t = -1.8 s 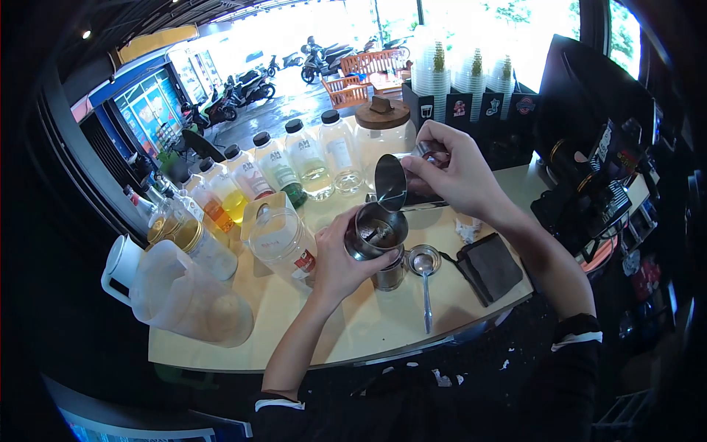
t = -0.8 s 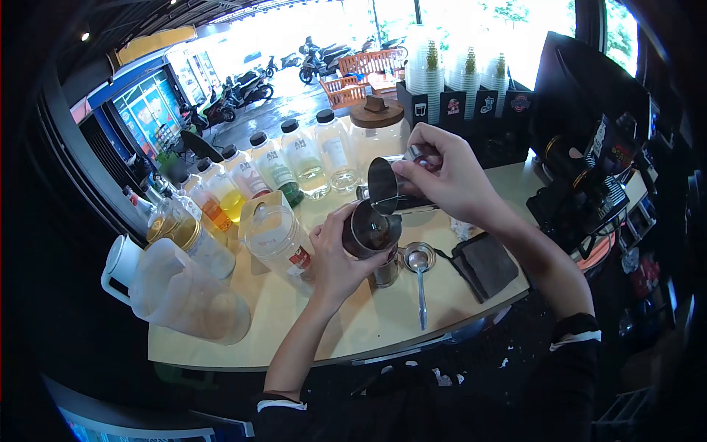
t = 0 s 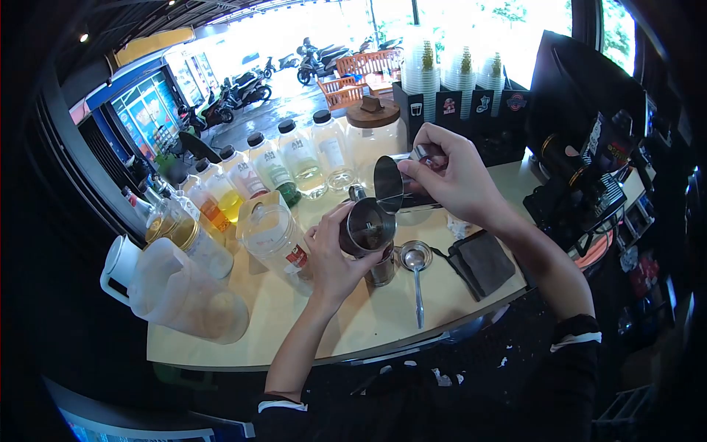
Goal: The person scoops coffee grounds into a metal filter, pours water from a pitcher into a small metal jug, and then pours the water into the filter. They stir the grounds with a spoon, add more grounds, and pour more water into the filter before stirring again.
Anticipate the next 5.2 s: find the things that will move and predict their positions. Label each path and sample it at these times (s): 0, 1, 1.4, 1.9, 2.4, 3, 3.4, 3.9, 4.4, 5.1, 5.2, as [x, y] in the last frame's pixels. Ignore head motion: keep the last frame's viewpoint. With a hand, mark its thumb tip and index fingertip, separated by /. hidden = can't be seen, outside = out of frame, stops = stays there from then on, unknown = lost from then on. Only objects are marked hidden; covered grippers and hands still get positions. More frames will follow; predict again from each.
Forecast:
small steel jug: [405, 182] [425, 207] stops
metal spoon: [418, 285] [418, 285] [418, 285] [413, 266] [404, 234] [397, 241] [396, 249] stops
right hand: [403, 162]/[426, 160] [439, 189]/[443, 195] [435, 234]/[433, 227] [429, 285]/[428, 278] [426, 255]/[412, 237] [419, 267]/[402, 247] [420, 270]/[405, 250] [418, 271]/[402, 254] [409, 276]/[405, 260] [424, 277]/[407, 258] [422, 278]/[405, 260]

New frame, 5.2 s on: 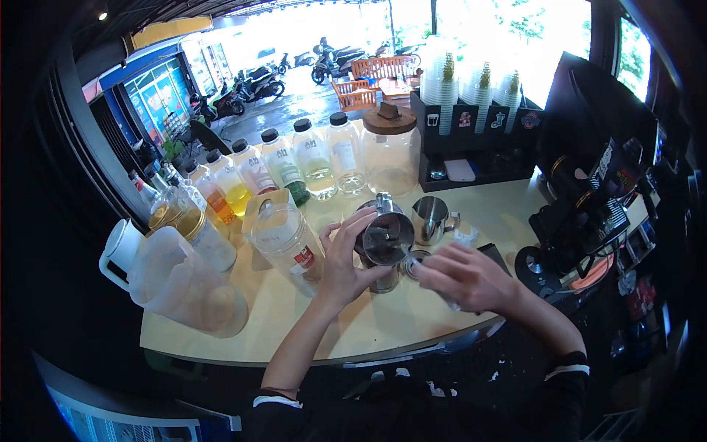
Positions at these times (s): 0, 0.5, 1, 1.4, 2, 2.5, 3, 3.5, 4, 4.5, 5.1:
metal coffee filter cup: [386, 235] [387, 235] [387, 235] [384, 234] [387, 234] [386, 234] [388, 235] [379, 227] [374, 227] [371, 228] [378, 229]
metal spoon: [414, 260] [407, 273] [414, 267] [417, 263] [411, 271] [413, 267] [413, 265] [482, 249] [441, 287] [432, 291] [430, 291]
left hand: [391, 262]/[374, 213] [392, 263]/[374, 213] [391, 262]/[372, 212] [392, 260]/[369, 211] [392, 260]/[374, 211] [391, 262]/[374, 210] [393, 262]/[377, 211] [390, 250]/[364, 200] [386, 245]/[358, 203] [383, 243]/[351, 204] [390, 253]/[360, 205]
right hand: [430, 289]/[416, 270] [427, 295]/[411, 276] [431, 290]/[416, 274] [431, 285]/[420, 271] [427, 290]/[414, 280] [429, 288]/[417, 275] [430, 291]/[416, 274] [494, 256]/[486, 250] [452, 303]/[440, 292] [447, 302]/[435, 296] [460, 212]/[458, 215]

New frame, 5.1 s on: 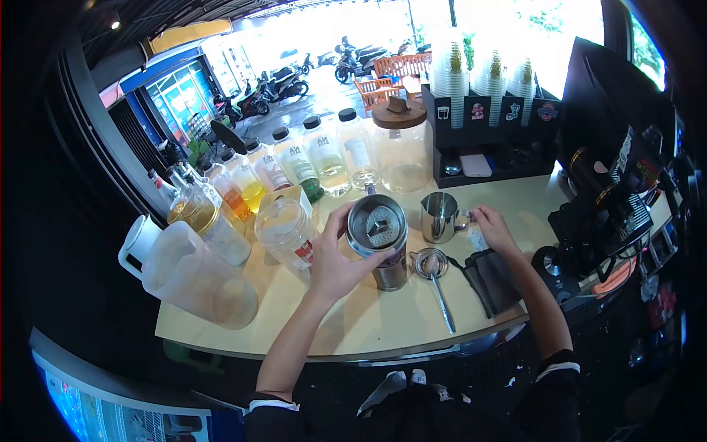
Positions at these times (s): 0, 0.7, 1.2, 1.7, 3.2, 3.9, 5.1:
small steel jug: [439, 217] [447, 193] [417, 164] [391, 168] [406, 177] [388, 176] [405, 190]
left hand: [389, 249]/[358, 199] [388, 244]/[358, 194] [395, 240]/[369, 195] [394, 242]/[370, 198] [383, 240]/[359, 195] [392, 242]/[360, 196] [378, 241]/[353, 191]
right hand: [473, 208]/[472, 212] [467, 176]/[470, 181] [425, 136]/[444, 137] [389, 146]/[407, 138] [407, 155]/[429, 152] [388, 156]/[411, 145] [408, 171]/[431, 167]

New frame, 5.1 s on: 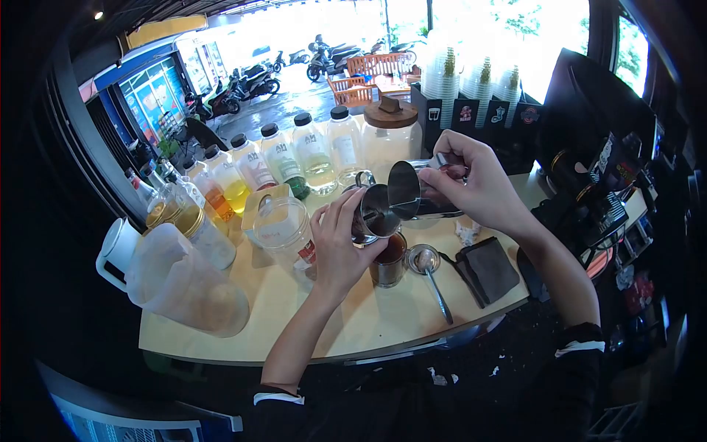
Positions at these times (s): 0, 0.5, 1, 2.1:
small steel jug: [423, 189] [428, 190] [427, 183] [450, 211]
right hand: [424, 171]/[445, 167] [428, 175]/[450, 168] [429, 166]/[451, 165] [464, 191]/[470, 198]

